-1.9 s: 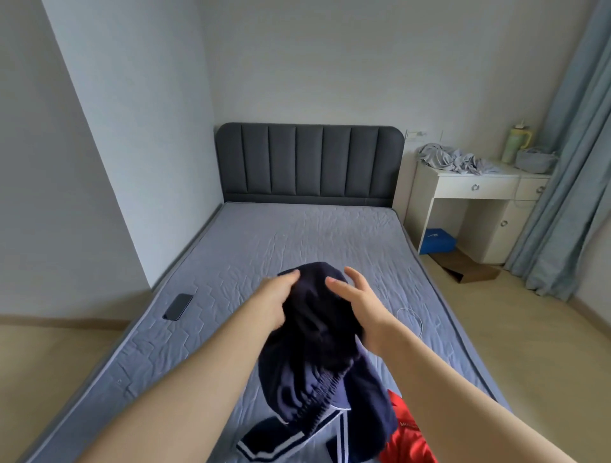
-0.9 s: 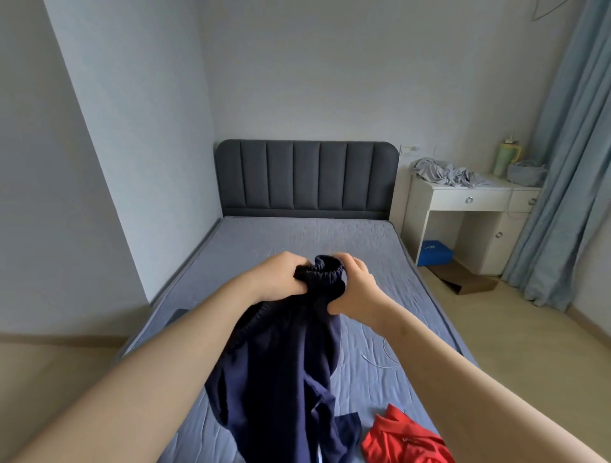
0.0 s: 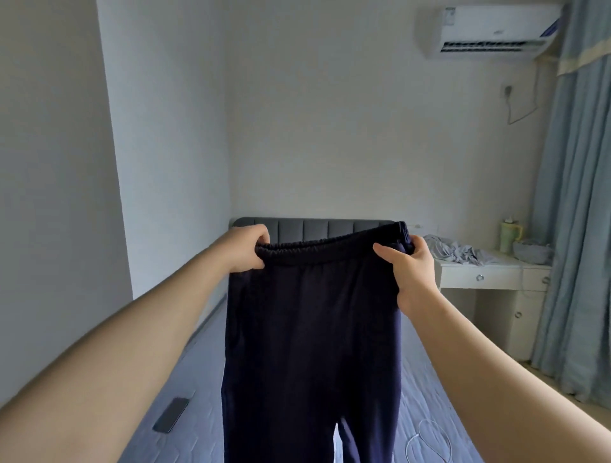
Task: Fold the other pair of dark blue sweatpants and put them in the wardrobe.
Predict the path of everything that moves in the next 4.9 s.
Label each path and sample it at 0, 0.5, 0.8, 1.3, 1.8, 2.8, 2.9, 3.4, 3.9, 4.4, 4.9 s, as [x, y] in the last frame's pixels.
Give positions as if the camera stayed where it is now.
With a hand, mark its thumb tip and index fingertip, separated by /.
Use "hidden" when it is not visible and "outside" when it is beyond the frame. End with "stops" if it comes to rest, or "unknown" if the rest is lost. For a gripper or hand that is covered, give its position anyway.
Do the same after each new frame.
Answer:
dark blue sweatpants with white stripes: [313, 358] [302, 313] [311, 322] [314, 320] [305, 317] [301, 346] [309, 342] [296, 333] [280, 269] outside outside
left hand: [262, 261]/[266, 246] [248, 196]/[254, 213] [284, 224]/[284, 232] [321, 237]/[302, 214] [277, 224]/[289, 194] [252, 248]/[263, 256] [248, 243]/[262, 249] [256, 243]/[264, 238] [250, 200]/[248, 188] outside outside
right hand: [370, 245]/[388, 237] [372, 203]/[364, 216] [341, 229]/[350, 233] [341, 220]/[312, 218] [321, 243]/[337, 191] [328, 266]/[309, 255] [333, 268]/[317, 252] [314, 245]/[319, 241] [308, 191]/[322, 193] outside outside

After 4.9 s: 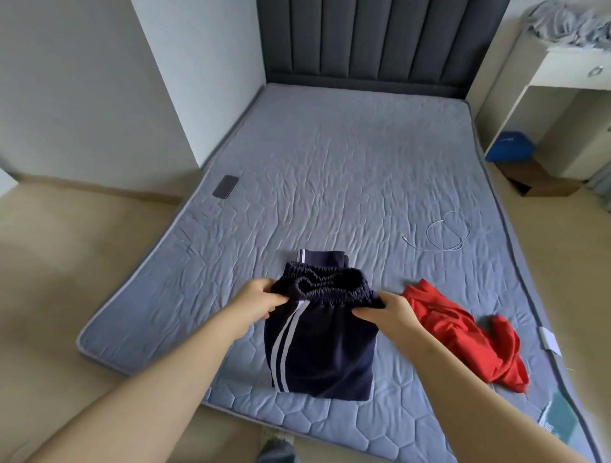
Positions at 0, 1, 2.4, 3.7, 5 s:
dark blue sweatpants with white stripes: [321, 334] [321, 311] [321, 317] [319, 335] [318, 338]
left hand: [284, 298]/[285, 292] [293, 325]/[283, 312] [305, 401]/[311, 364] [291, 333]/[293, 326] [298, 334]/[289, 320]
right hand: [352, 312]/[357, 309] [345, 335]/[353, 327] [334, 392]/[327, 362] [359, 345]/[357, 346] [331, 344]/[348, 332]

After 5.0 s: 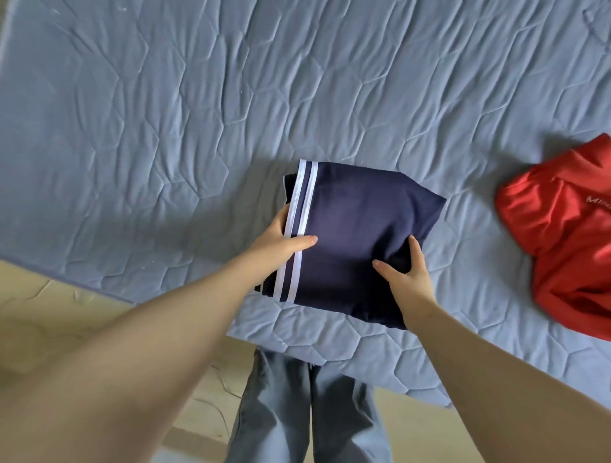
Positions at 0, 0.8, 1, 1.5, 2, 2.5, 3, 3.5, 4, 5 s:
dark blue sweatpants with white stripes: [351, 243] [118, 423] outside hidden hidden hidden hidden hidden hidden hidden
left hand: [313, 239]/[296, 203] outside outside unknown
right hand: [374, 258]/[408, 232] [191, 358]/[213, 271] outside unknown

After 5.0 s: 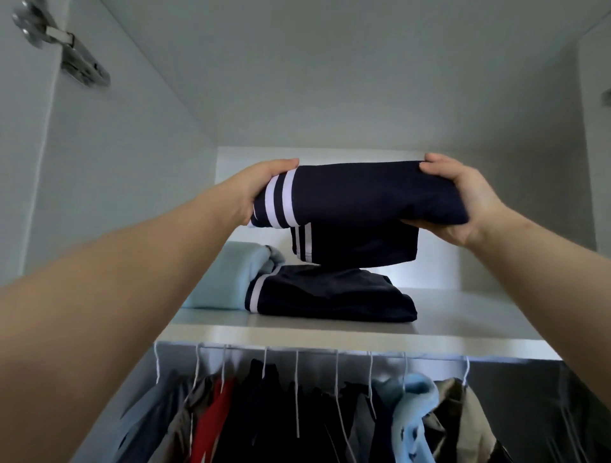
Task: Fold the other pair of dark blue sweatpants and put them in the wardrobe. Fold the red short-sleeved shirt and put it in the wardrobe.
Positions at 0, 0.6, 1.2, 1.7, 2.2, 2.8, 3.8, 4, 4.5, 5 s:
dark blue sweatpants with white stripes: [355, 205] [341, 229] [341, 239] [340, 269] [340, 274] [338, 279] [305, 277] [305, 277] hidden hidden
left hand: [300, 167]/[301, 182] [297, 198]/[290, 200] [296, 210]/[290, 205] [300, 259]/[292, 269] [293, 256]/[297, 252] [297, 271]/[296, 277] [526, 369]/[552, 366] outside unknown
right hand: [414, 168]/[421, 155] [381, 206]/[387, 196] [379, 221]/[379, 223] [379, 256]/[383, 268] [381, 277]/[381, 276] [347, 276]/[348, 295] outside/[602, 424] unknown

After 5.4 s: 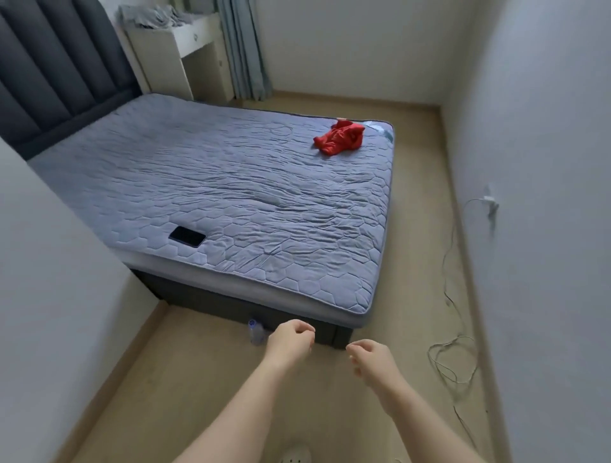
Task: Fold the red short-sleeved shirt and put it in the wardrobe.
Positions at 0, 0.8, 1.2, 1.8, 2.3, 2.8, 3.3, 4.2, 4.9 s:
red short-sleeved polo shirt: [341, 137] [341, 137] [341, 137] [341, 137] [341, 137] [346, 136] [349, 139] [357, 157] [359, 151]
left hand: [309, 335]/[320, 331] [439, 198]/[447, 196] [427, 165]/[433, 163] [382, 128]/[387, 126] [362, 132]/[364, 128] [356, 152]/[358, 147] [354, 152]/[354, 150] [355, 164]/[357, 169] [360, 163]/[358, 165]
right hand: [348, 348]/[342, 351] [479, 211]/[478, 212] [459, 166]/[457, 168] [402, 127]/[403, 128] [373, 125]/[374, 126] [356, 137]/[349, 136] [357, 142]/[355, 144] [365, 155]/[361, 159] [356, 150]/[340, 152]

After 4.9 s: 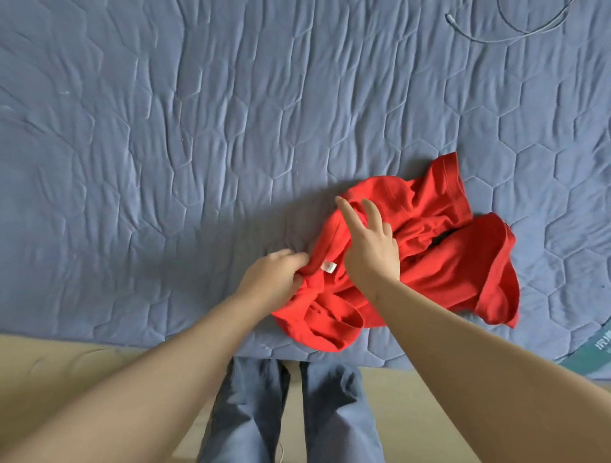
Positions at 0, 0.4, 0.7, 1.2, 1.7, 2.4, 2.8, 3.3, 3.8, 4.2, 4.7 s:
red short-sleeved polo shirt: [406, 258] [368, 262] [288, 248] hidden hidden hidden [131, 252] [286, 126] [301, 141] [306, 157] [317, 165]
left hand: [294, 269]/[301, 263] [262, 235]/[273, 219] [127, 142]/[156, 127] unknown
right hand: [362, 248]/[339, 195] [353, 228]/[353, 214] [374, 191]/[372, 162] unknown

